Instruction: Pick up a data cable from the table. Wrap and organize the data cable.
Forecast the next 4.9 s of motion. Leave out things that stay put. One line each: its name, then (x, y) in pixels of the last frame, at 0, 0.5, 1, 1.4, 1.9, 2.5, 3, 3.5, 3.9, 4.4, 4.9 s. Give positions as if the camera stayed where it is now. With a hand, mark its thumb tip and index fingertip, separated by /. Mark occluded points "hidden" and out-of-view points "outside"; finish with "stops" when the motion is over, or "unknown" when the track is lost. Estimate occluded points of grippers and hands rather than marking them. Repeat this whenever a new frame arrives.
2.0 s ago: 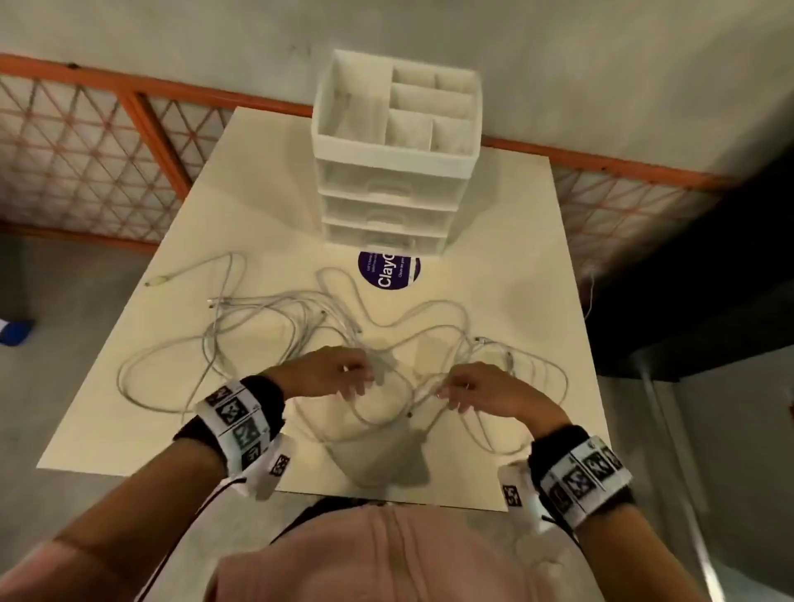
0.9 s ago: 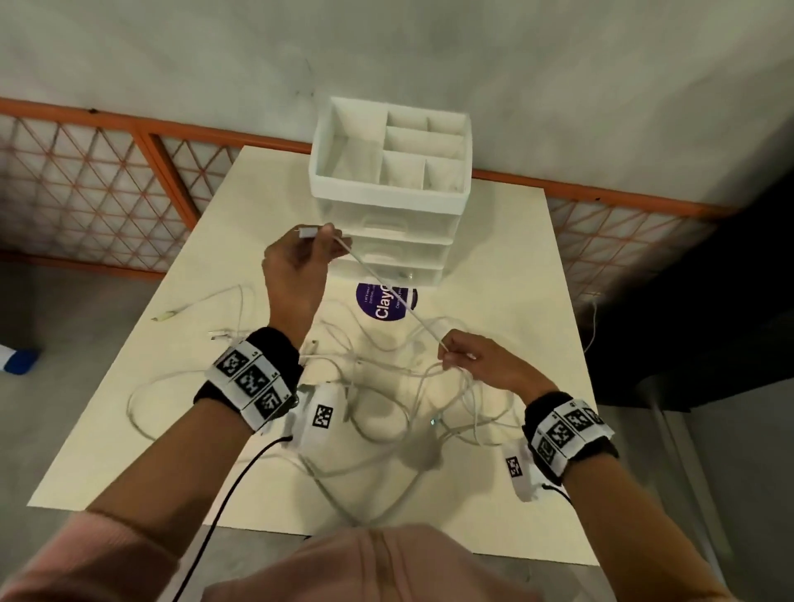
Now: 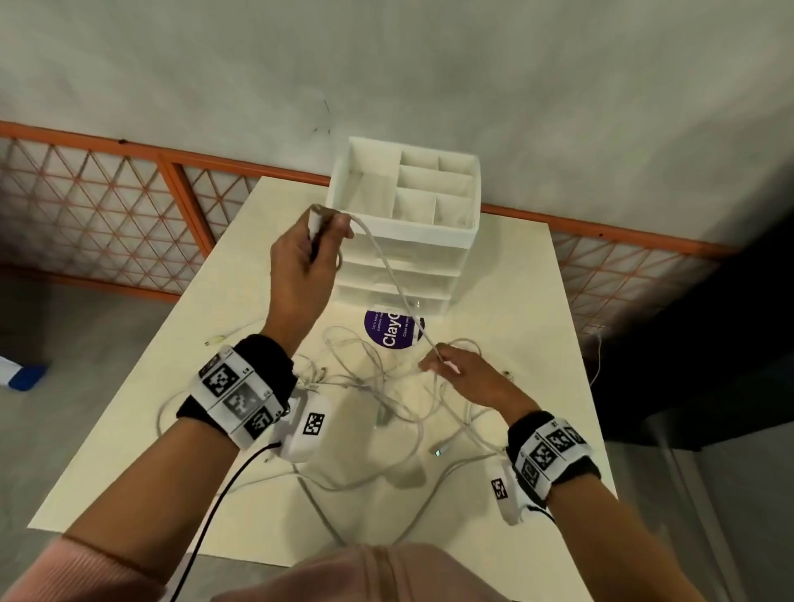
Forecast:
white data cable bunch: (387, 267) (415, 238) (398, 280) (355, 225) (303, 275) (362, 321) (353, 310) (383, 320) (351, 352) (381, 295) (317, 261)
white data cable: hidden hidden hidden hidden (423, 378) (418, 383) (391, 340) hidden hidden hidden hidden
left hand: (337, 215)/(347, 232) (337, 314)/(332, 321) (370, 281)/(371, 316) (310, 273)/(306, 310) (310, 308)/(287, 340) (349, 331)/(331, 342) (372, 333)/(363, 332) (382, 311)/(396, 337) (313, 248)/(326, 278) (363, 320)/(356, 336) (228, 255)/(238, 271)
right hand: (431, 363)/(425, 374) (505, 186)/(487, 186) (415, 304)/(424, 297) (465, 353)/(455, 365) (475, 294)/(467, 305) (425, 397)/(418, 393) (396, 351)/(396, 348) (376, 348)/(395, 329) (377, 392)/(393, 404) (401, 297)/(416, 313) (450, 294)/(449, 320)

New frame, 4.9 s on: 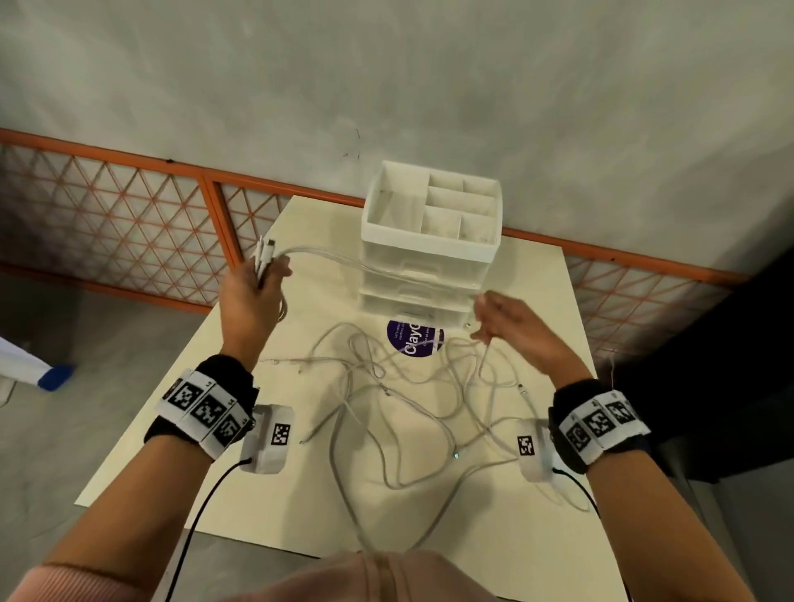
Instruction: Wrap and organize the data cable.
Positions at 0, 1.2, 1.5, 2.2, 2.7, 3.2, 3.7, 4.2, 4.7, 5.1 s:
white data cable bunch: (360, 264) (389, 254) (377, 296) (390, 306) (398, 321) (380, 330) (427, 268) (432, 280) (448, 266) (412, 249)
white data cable: hidden (410, 479) (410, 479) (441, 365) (426, 364) hidden hidden hidden hidden hidden
left hand: (282, 257)/(288, 271) (311, 273)/(311, 290) (326, 305)/(325, 309) (375, 320)/(366, 323) (405, 308)/(413, 327) (372, 235)/(365, 265) (381, 259)/(381, 274) (357, 319)/(340, 314) (419, 267)/(426, 264) (360, 228)/(365, 236)
right hand: (476, 299)/(475, 323) (509, 282)/(500, 283) (489, 358)/(483, 328) (432, 368)/(426, 365) (407, 337)/(417, 326) (427, 368)/(437, 375) (445, 328)/(468, 340) (515, 242)/(505, 277) (459, 291)/(467, 309) (481, 361)/(486, 374)

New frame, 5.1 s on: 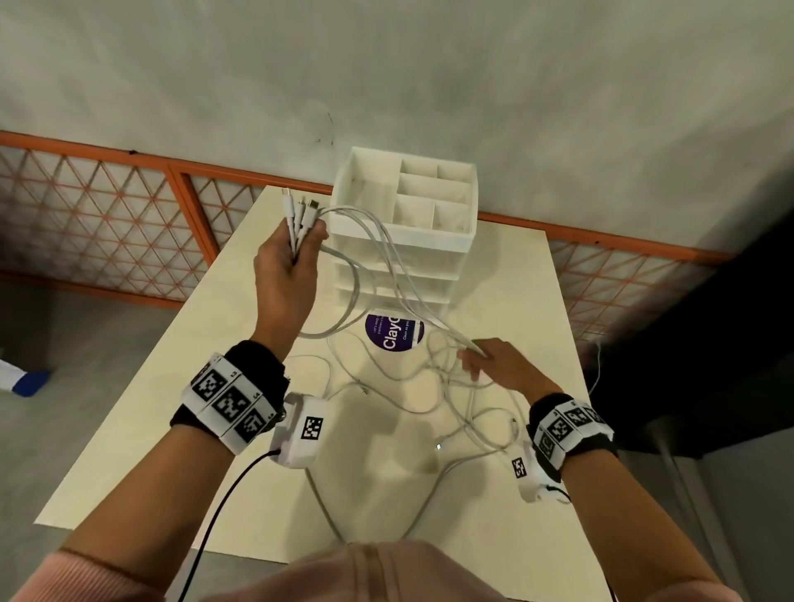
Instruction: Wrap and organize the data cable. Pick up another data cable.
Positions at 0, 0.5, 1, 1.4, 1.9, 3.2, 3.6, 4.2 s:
white data cable bunch: (378, 242) (370, 270) (365, 312) (384, 311) (393, 343) (372, 258) (395, 318) (374, 242)
grey-white data cable: (437, 484) (437, 484) (437, 484) (448, 429) (399, 449) hidden hidden hidden
left hand: (317, 223)/(324, 231) (327, 275)/(309, 284) (349, 317)/(332, 314) (374, 318)/(357, 322) (405, 313)/(405, 343) (297, 223)/(291, 229) (351, 295)/(333, 290) (328, 225)/(327, 235)
right hand: (458, 355)/(463, 369) (491, 329)/(496, 309) (451, 452)/(439, 439) (419, 388)/(417, 379) (404, 298)/(408, 282) (442, 343)/(451, 342) (440, 256)/(434, 293) (421, 347)/(437, 355)

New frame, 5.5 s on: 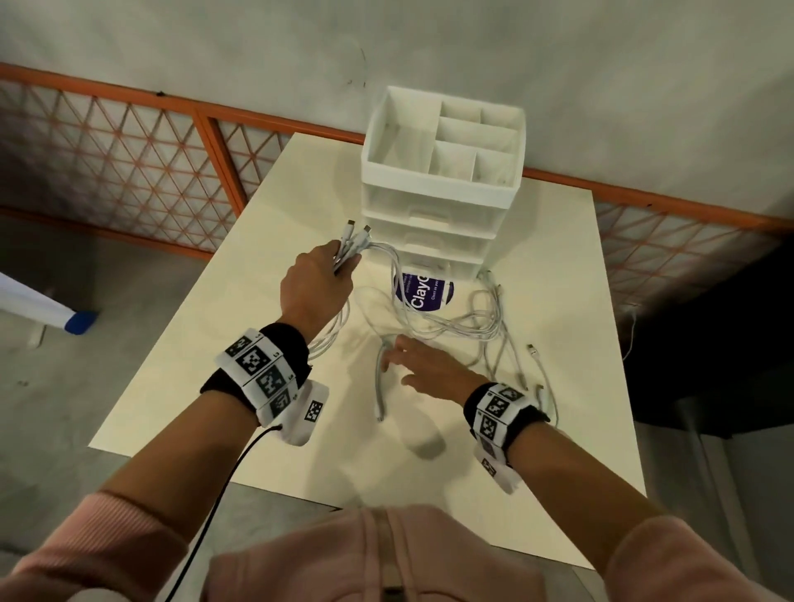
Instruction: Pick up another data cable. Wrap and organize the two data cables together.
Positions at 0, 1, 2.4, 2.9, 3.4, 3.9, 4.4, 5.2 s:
white data cable bunch: (387, 261) (378, 301) (434, 221) (427, 185) (431, 190) (418, 195) (428, 217) (417, 191)
white data cable: (380, 372) (411, 314) hidden hidden hidden hidden hidden hidden
left hand: (355, 252)/(341, 262) (396, 275)/(400, 297) (415, 234)/(393, 250) (377, 167)/(372, 188) (375, 161)/(372, 172) (364, 155)/(364, 164) (343, 238)/(326, 236) (386, 169)/(382, 179)
right hand: (409, 378)/(388, 365) (415, 285)/(416, 289) (435, 281)/(452, 276) (485, 286)/(491, 276) (481, 283)/(482, 292) (488, 330)/(476, 347) (536, 224)/(511, 258) (478, 326)/(500, 343)

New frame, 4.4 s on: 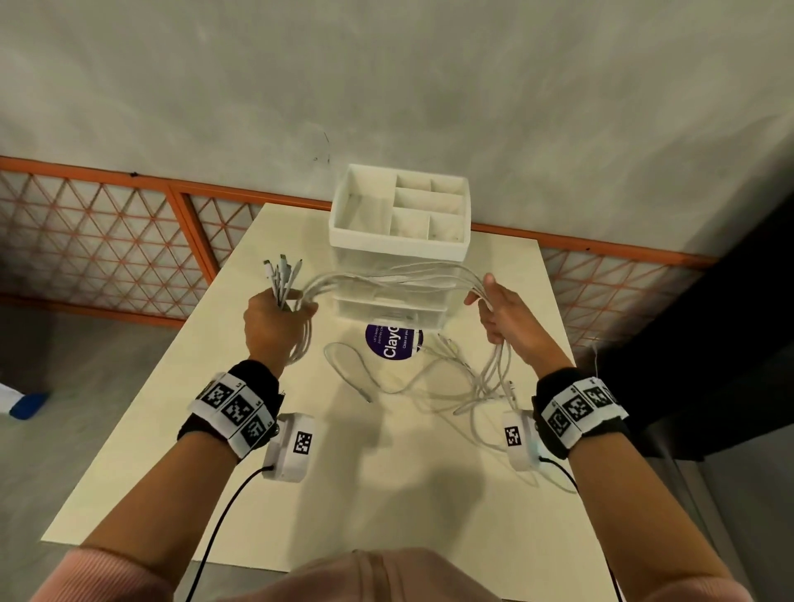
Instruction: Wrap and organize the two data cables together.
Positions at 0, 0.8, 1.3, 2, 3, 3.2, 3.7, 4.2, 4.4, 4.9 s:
white data cable bunch: (391, 273) (379, 252) (352, 255) (350, 259) (344, 256) (352, 272) (377, 289) (393, 351) (404, 356) (411, 357)
white data cable: (378, 382) (378, 382) (378, 382) (378, 382) (444, 382) (439, 388) (429, 413) (418, 377) hidden hidden
left hand: (315, 297)/(298, 296) (350, 236)/(347, 244) (295, 239)/(296, 256) (303, 236)/(305, 244) (315, 208)/(314, 219) (333, 225)/(327, 245) (365, 245)/(353, 255) (401, 322)/(405, 331) (411, 311)/(417, 335) (418, 320)/(427, 328)
right hand: (485, 274)/(467, 304) (446, 368)/(467, 383) (465, 342)/(474, 354) (479, 387)/(469, 382) (482, 419)/(480, 426) (472, 439)/(476, 425) (457, 404)/(436, 407) (425, 333)/(420, 326) (419, 323)/(423, 319) (421, 313)/(427, 315)

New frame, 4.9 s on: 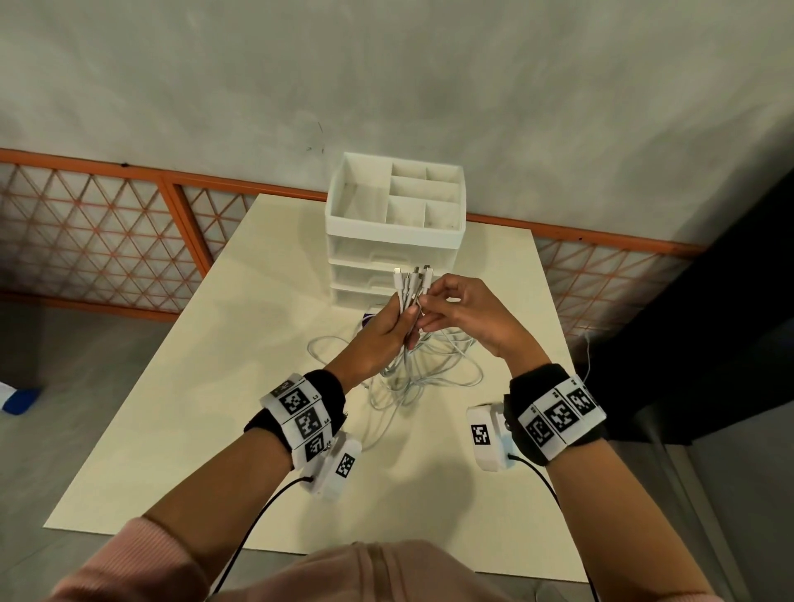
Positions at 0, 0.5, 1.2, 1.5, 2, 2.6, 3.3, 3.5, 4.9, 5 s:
white data cable bunch: (409, 341) (413, 337) (412, 334) (415, 333) (418, 336) (420, 336) (389, 321) (381, 319) (362, 246) (363, 247)
left hand: (416, 304)/(425, 313) (417, 302)/(430, 316) (418, 293)/(434, 307) (422, 292)/(436, 304) (432, 298)/(431, 322) (434, 302)/(430, 318) (414, 231)/(380, 262) (380, 249)/(338, 249) (297, 218)/(297, 237) (296, 216)/(296, 236)
right hand: (418, 298)/(424, 300) (425, 291)/(424, 270) (423, 292)/(414, 259) (420, 288)/(417, 255) (430, 267)/(419, 245) (426, 271)/(407, 256) (382, 349)/(408, 360) (433, 350)/(460, 366) (447, 306)/(446, 346) (440, 332)/(452, 349)

